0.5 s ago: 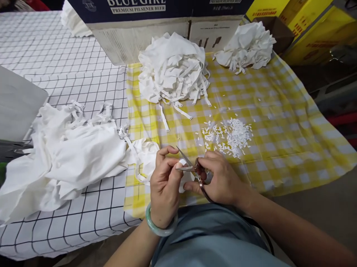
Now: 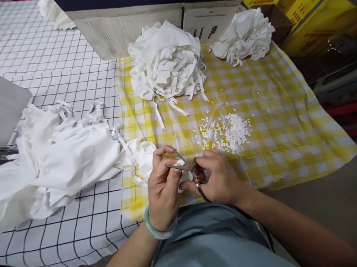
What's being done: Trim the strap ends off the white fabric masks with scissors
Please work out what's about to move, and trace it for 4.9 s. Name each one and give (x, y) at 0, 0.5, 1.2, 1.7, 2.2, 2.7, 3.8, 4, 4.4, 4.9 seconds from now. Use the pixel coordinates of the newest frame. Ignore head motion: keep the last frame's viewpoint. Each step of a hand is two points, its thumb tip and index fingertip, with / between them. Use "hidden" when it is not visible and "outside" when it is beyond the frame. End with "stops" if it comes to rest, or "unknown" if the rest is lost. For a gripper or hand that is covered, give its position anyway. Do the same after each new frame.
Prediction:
metal scissors: (192, 169) (194, 163) (148, 144) (195, 169) (195, 168) (194, 165) (214, 169) (195, 163) (176, 136) (173, 161)
white fabric mask: (148, 159) (139, 162) (122, 167) (138, 168) (142, 165) (145, 163) (165, 171) (161, 175) (158, 174) (149, 171)
right hand: (180, 184)/(202, 179) (182, 176)/(199, 172) (148, 180)/(154, 171) (186, 187)/(204, 176) (185, 182)/(203, 175) (185, 178)/(204, 174) (199, 186)/(198, 168) (181, 173)/(186, 161) (169, 149)/(171, 144) (164, 172)/(168, 166)

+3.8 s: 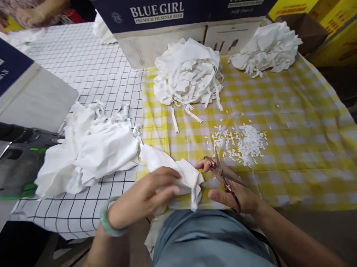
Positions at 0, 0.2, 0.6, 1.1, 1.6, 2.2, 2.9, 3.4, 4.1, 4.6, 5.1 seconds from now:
metal scissors: (222, 175) (204, 167) (189, 140) (183, 163) (176, 173) (175, 164) (197, 163) (199, 170) (195, 176) (196, 175) (224, 168)
white fabric mask: (176, 171) (171, 174) (171, 171) (164, 167) (163, 165) (156, 167) (180, 181) (180, 179) (160, 164) (160, 162) (176, 160)
left hand: (179, 187)/(183, 189) (143, 158)/(152, 148) (139, 172)/(146, 166) (141, 181)/(146, 175) (153, 186)/(157, 187) (144, 190)/(146, 199) (168, 164)/(177, 173) (173, 164)/(181, 173) (182, 172)/(186, 186) (185, 170)/(191, 184) (216, 159)/(219, 172)
right hand: (206, 189)/(207, 172) (190, 175)/(195, 164) (180, 151)/(183, 146) (174, 171)/(178, 167) (172, 173)/(173, 169) (166, 174)/(164, 164) (180, 178)/(186, 170) (180, 184)/(191, 176) (184, 192)/(202, 185) (185, 188)/(205, 188) (216, 168)/(233, 178)

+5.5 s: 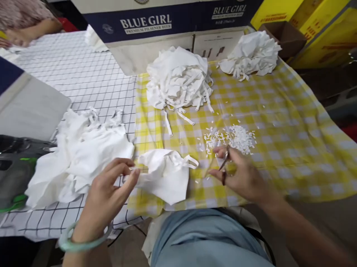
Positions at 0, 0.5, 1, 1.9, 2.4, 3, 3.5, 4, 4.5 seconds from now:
metal scissors: (223, 163) (167, 114) (146, 132) (155, 159) (169, 128) (162, 152) (155, 153) (148, 155) (185, 174)
white fabric mask: (166, 175) (161, 138) (171, 80) stops
white fabric mask: (103, 151) (103, 151) (105, 140) (151, 172) (164, 158) (159, 158) (157, 158) (168, 153) (167, 152)
left hand: (144, 171)/(138, 176) (148, 117)/(154, 113) (123, 148)/(123, 141) (141, 183)/(157, 184) (143, 180)/(149, 184) (143, 193)/(152, 195) (142, 181)/(149, 189) (143, 178)/(153, 182) (165, 174)/(171, 186)
right hand: (210, 170)/(217, 157) (165, 121)/(165, 118) (145, 140)/(147, 132) (148, 172)/(158, 156) (161, 141)/(163, 131) (153, 171)/(158, 160) (156, 171)/(156, 162) (138, 181)/(148, 170) (175, 195)/(193, 181)

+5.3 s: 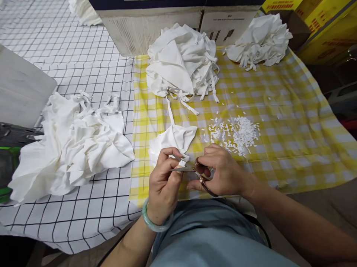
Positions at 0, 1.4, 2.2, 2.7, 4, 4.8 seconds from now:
metal scissors: (195, 169) (209, 127) (225, 90) (202, 118) (171, 146) (185, 163)
white fabric mask: (173, 143) (169, 151) (168, 138) (157, 137) (142, 155) (157, 147)
left hand: (179, 166)/(183, 178) (147, 170)/(140, 186) (124, 145)/(129, 147) (101, 163)/(104, 162) (150, 187)/(164, 183) (158, 164)/(172, 174)
right hand: (188, 184)/(204, 176) (203, 134)/(203, 127) (196, 116)/(204, 102) (191, 124)/(196, 115) (150, 165)/(164, 152) (172, 185)/(180, 171)

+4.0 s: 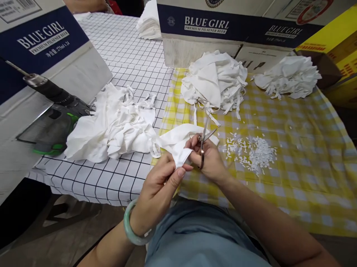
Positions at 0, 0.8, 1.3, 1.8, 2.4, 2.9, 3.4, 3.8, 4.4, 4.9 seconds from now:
metal scissors: (202, 143) (206, 163) (209, 170) (210, 171) (217, 173) (255, 173) (202, 155) (263, 50) (179, 110) (195, 152)
white fabric mask: (183, 142) (188, 143) (190, 146) (190, 145) (190, 146) (193, 148) (193, 154) (215, 77) stops
white fabric mask: hidden hidden hidden hidden hidden (137, 128) (137, 128) (137, 128) (138, 122) (146, 132)
left hand: (185, 168)/(194, 170) (190, 154)/(199, 166) (200, 161)/(205, 175) (200, 163)/(206, 177) (209, 165)/(214, 177) (229, 165)/(227, 179) (189, 155)/(195, 154) (215, 78)/(220, 60) (167, 120)/(173, 121) (172, 147)/(172, 148)
right hand: (183, 154)/(194, 147) (193, 177)/(201, 168) (199, 185)/(217, 180) (201, 184)/(218, 181) (209, 179)/(225, 184) (241, 172)/(248, 172) (206, 157)/(204, 151) (250, 64)/(262, 56) (168, 113)/(176, 109) (199, 154)/(198, 151)

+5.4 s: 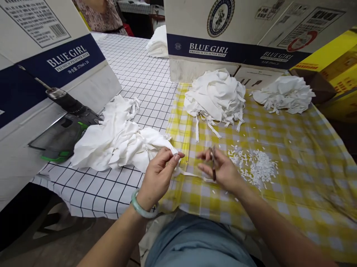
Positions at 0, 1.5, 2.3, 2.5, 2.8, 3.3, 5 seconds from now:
metal scissors: (213, 162) (225, 182) (234, 185) (248, 190) (265, 176) (197, 164) (232, 159)
white fabric mask: (156, 147) (178, 159) (184, 163) (189, 166) (187, 164) (165, 162) (171, 165)
left hand: (184, 155)/(187, 158) (217, 174)/(223, 185) (237, 176)/(240, 189) (247, 179)/(247, 191) (244, 191)/(239, 209) (181, 171)/(186, 186) (175, 179)/(176, 200)
right hand: (197, 168)/(204, 164) (216, 193)/(233, 192) (231, 189)/(244, 198) (240, 190)/(252, 202) (243, 179)/(245, 175) (186, 181)/(194, 170) (215, 168)/(222, 159)

